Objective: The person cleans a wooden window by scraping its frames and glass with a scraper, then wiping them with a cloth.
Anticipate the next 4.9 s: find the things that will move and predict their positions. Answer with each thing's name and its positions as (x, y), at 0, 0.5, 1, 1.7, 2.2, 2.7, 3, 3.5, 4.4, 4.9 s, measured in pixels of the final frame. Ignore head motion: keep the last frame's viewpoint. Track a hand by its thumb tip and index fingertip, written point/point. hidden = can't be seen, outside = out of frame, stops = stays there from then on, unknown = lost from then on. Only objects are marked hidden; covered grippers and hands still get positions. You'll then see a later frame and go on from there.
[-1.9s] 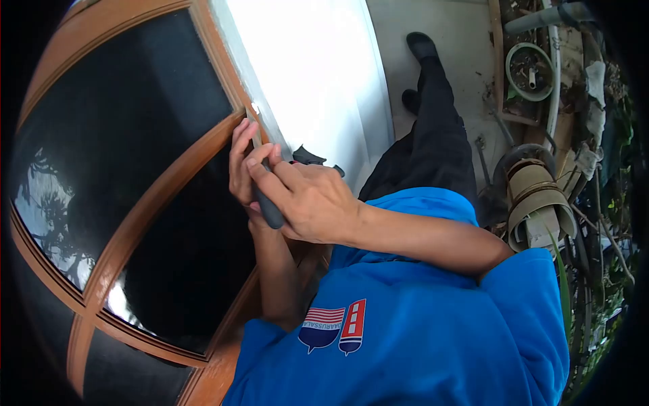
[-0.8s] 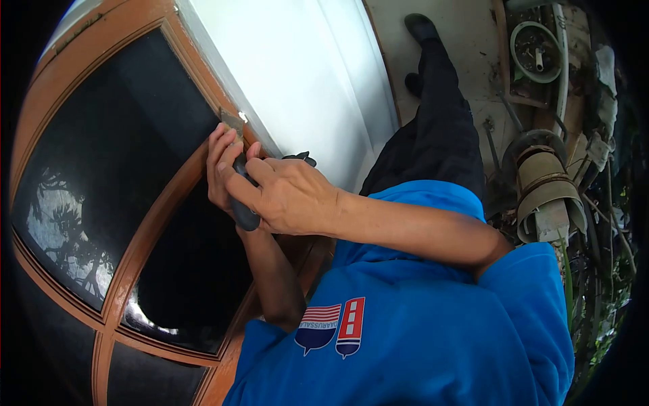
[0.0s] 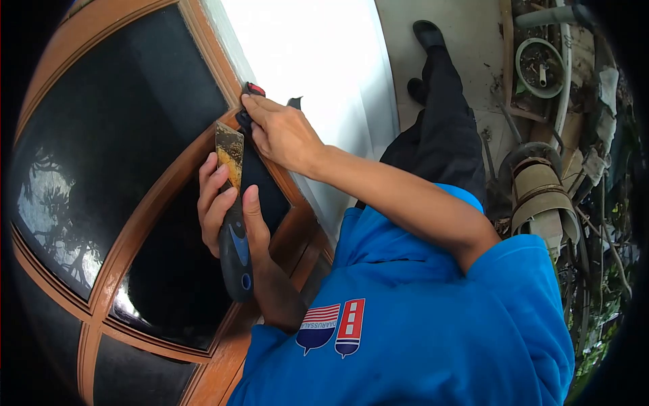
scraper with gray and blue handle: (232, 208) (230, 211) (230, 213) (228, 235) (221, 234) (235, 230) (237, 236) (227, 261) (213, 281) (216, 278)
dark gray cloth with red tag: (253, 110) (263, 132) (256, 112) (230, 101) (220, 91) (230, 104) (218, 89) (160, 135) (126, 143) (22, 190)
left hand: (249, 188)/(232, 189) (247, 189)/(228, 190) (247, 192)/(230, 192) (246, 219)/(228, 225) (243, 212)/(221, 220) (254, 208)/(236, 213) (253, 215)/(239, 220) (249, 248)/(227, 260) (238, 282)/(212, 272) (240, 278)/(215, 266)
right hand: (256, 128)/(248, 100) (270, 154)/(259, 120) (269, 136)/(258, 106) (229, 114)/(234, 107) (225, 95)/(224, 86) (236, 108)/(237, 102) (218, 88)/(217, 83) (154, 123)/(152, 118) (140, 155)/(123, 151) (51, 196)/(37, 220)

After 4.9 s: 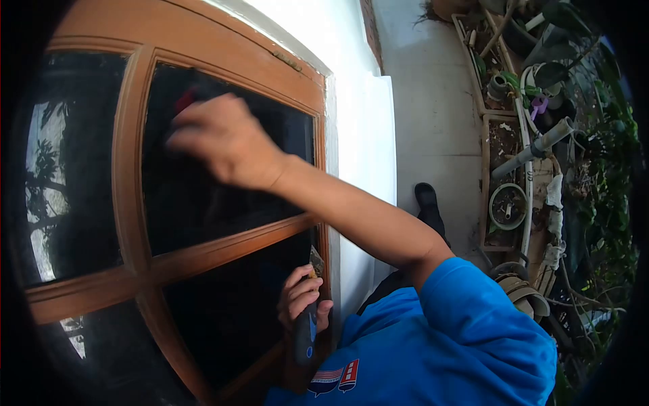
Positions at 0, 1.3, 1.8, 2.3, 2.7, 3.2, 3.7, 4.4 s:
scraper with gray and blue handle: (310, 302) (308, 301) (307, 311) (306, 327) (306, 320) (306, 321) (307, 314) (310, 308)
dark gray cloth with red tag: (190, 110) (245, 196) (209, 213) (348, 232) (345, 226) (161, 167) (153, 105) (258, 106)
left hand: (337, 302)/(315, 293) (331, 301)/(315, 299) (324, 300)/(313, 306) (320, 316)/(314, 317) (322, 312)/(314, 313) (319, 308)/(311, 310) (319, 305)/(311, 306) (322, 302)/(316, 301)
right hand: (205, 152)/(181, 146) (268, 233)/(240, 227) (239, 253)/(199, 245) (355, 211)/(348, 205) (348, 228)/(343, 211) (165, 170)/(156, 157) (161, 122)/(149, 105) (268, 123)/(258, 105)

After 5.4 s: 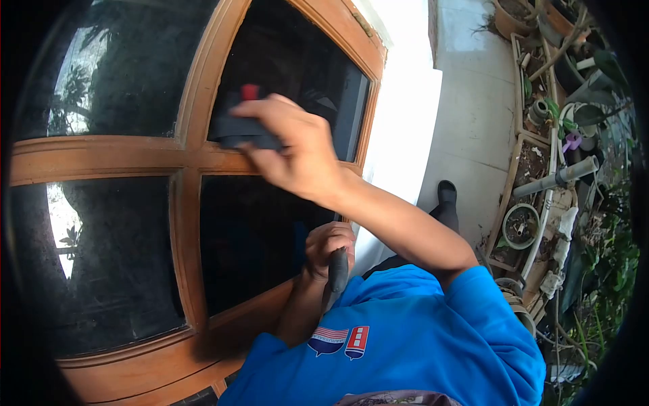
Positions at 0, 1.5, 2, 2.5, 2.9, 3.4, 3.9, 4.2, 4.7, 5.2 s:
dark gray cloth with red tag: (243, 124) (365, 145) (318, 145) (362, 163) (373, 123) (361, 196) (364, 139) (378, 107) (391, 85) (381, 87)
left hand: (351, 240)/(347, 242) (349, 245)/(348, 239) (353, 245)/(348, 241) (352, 244)/(347, 239) (352, 242)/(348, 236) (352, 241)/(347, 234) (352, 241)/(348, 235) (352, 242)/(347, 235) (355, 239)/(351, 232) (356, 239)/(355, 232)
right hand: (251, 146)/(234, 112) (367, 142)/(375, 133) (318, 162)/(317, 147) (363, 178)/(362, 166) (379, 120)/(384, 111) (362, 199)/(363, 190) (365, 140)/(368, 125) (371, 102)/(373, 89) (383, 94)/(372, 83) (385, 98)/(379, 82)

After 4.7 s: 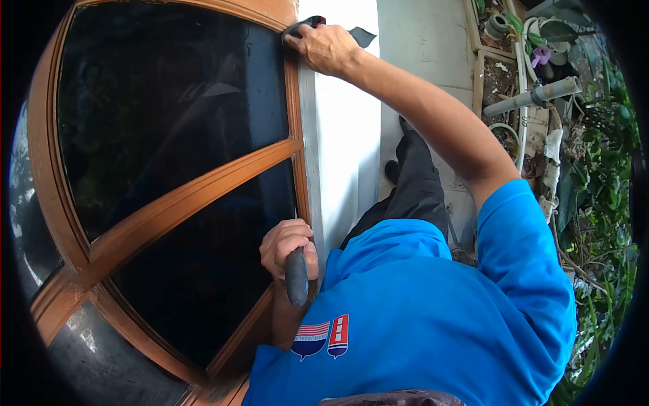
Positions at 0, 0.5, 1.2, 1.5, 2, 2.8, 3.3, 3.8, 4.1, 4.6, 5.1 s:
scraper with gray and blue handle: (296, 253) (300, 250) (300, 251) (299, 249) (298, 251) (290, 281) (342, 223) (320, 176) (320, 169) (312, 163) (315, 161)
dark gray cloth with red tag: (309, 30) (298, 36) (302, 48) (310, 136) (307, 136) (310, 190) (365, 227) (349, 187) (352, 180) (349, 176) (350, 174)
left hand: (311, 243)/(302, 238) (313, 239)/(308, 235) (312, 241)/(307, 237) (311, 240)/(306, 235) (310, 240)/(305, 235) (309, 266)/(298, 260) (349, 205)/(347, 197) (332, 165)/(329, 156) (329, 168)/(328, 150) (314, 162)/(317, 145) (316, 155)/(319, 145)
right hand: (302, 44)/(285, 34) (307, 47)/(294, 30) (309, 62)/(294, 45) (317, 157)/(306, 144) (303, 156)/(296, 141) (310, 204)/(304, 183) (355, 284)/(360, 208) (319, 200)/(325, 175) (330, 198)/(329, 171) (322, 185)/(322, 162) (323, 183)/(324, 157)

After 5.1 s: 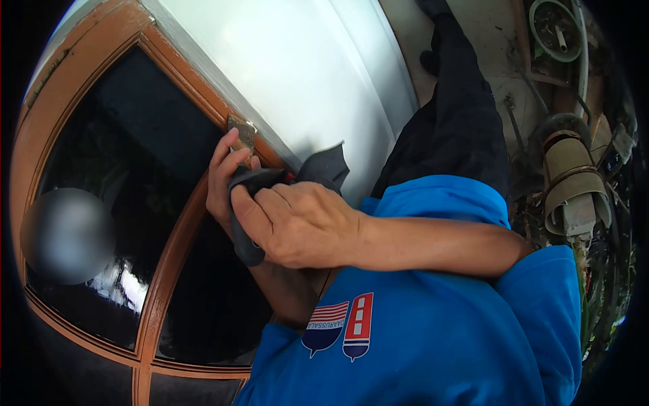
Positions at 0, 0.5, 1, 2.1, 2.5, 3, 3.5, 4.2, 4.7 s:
scraper with gray and blue handle: (241, 185) (241, 189) (242, 188) (248, 187) (250, 184) (238, 188) (242, 185) (268, 174) (294, 151)
dark gray cloth with red tag: (299, 178) (302, 179) (306, 178) (313, 176) (314, 174) (307, 171) (313, 172) (322, 161) (312, 156)
left hand: (252, 159)/(243, 153) (248, 160)/(243, 156) (248, 158)/(248, 160) (260, 164)/(254, 165) (257, 160)/(254, 155) (252, 171)/(246, 161) (257, 162)/(248, 157) (270, 150)/(253, 140) (312, 157)/(279, 135)
right hand: (260, 215)/(241, 186) (259, 216)/(243, 189) (260, 219)/(244, 189) (264, 228)/(249, 186) (259, 221)/(245, 177) (260, 227)/(237, 186) (264, 225)/(241, 186) (286, 212)/(278, 167) (313, 182)/(306, 135)

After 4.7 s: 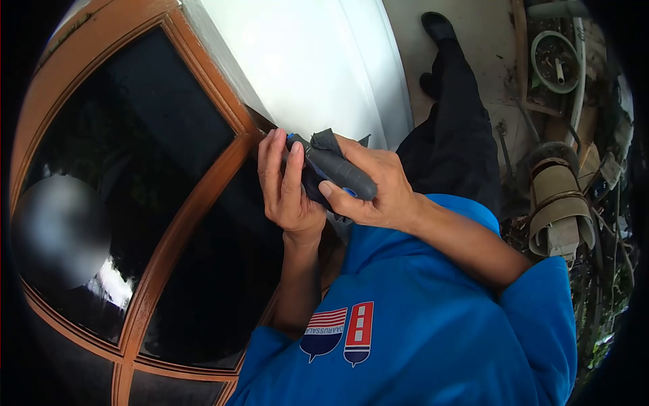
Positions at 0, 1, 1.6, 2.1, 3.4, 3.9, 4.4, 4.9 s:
scraper with gray and blue handle: (309, 155) (298, 176) (294, 173) (291, 179) (303, 176) (297, 175) (287, 175) (280, 175)
left hand: (324, 163)/(296, 138) (315, 185)/(285, 154) (314, 190)/(281, 157) (313, 195)/(284, 167) (315, 186)/(293, 149) (311, 181)/(287, 148) (313, 184)/(272, 162) (306, 185)/(271, 159)
right hand: (325, 186)/(323, 141) (306, 204)/(306, 160) (304, 208)/(302, 163) (307, 215)/(304, 173) (310, 205)/(307, 153) (306, 201)/(304, 154) (301, 210)/(297, 169) (294, 210)/(288, 169)

